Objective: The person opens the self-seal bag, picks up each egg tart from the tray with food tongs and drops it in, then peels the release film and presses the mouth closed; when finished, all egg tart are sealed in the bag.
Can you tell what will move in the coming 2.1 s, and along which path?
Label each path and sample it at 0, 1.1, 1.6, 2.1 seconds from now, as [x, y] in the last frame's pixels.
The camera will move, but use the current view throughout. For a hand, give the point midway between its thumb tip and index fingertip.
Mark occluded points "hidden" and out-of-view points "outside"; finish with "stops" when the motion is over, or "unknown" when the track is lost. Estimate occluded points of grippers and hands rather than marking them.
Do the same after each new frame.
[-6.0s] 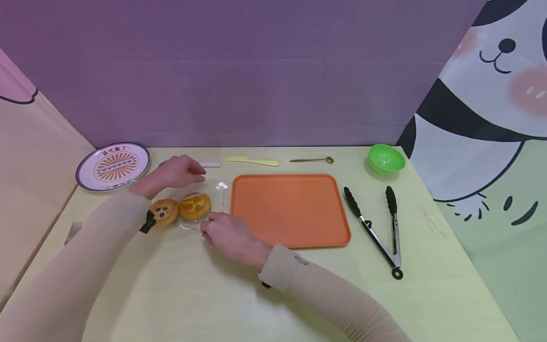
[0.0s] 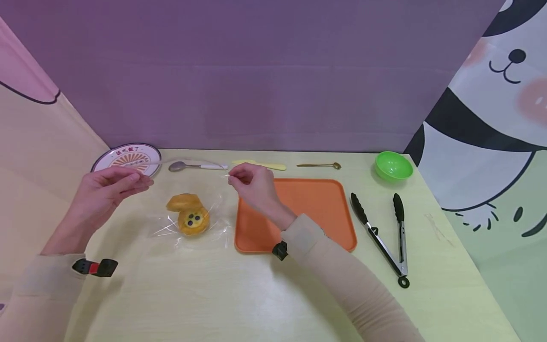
left hand: [136, 177] [149, 171] [151, 170] unknown
right hand: [222, 177] [221, 165] [169, 182] unknown

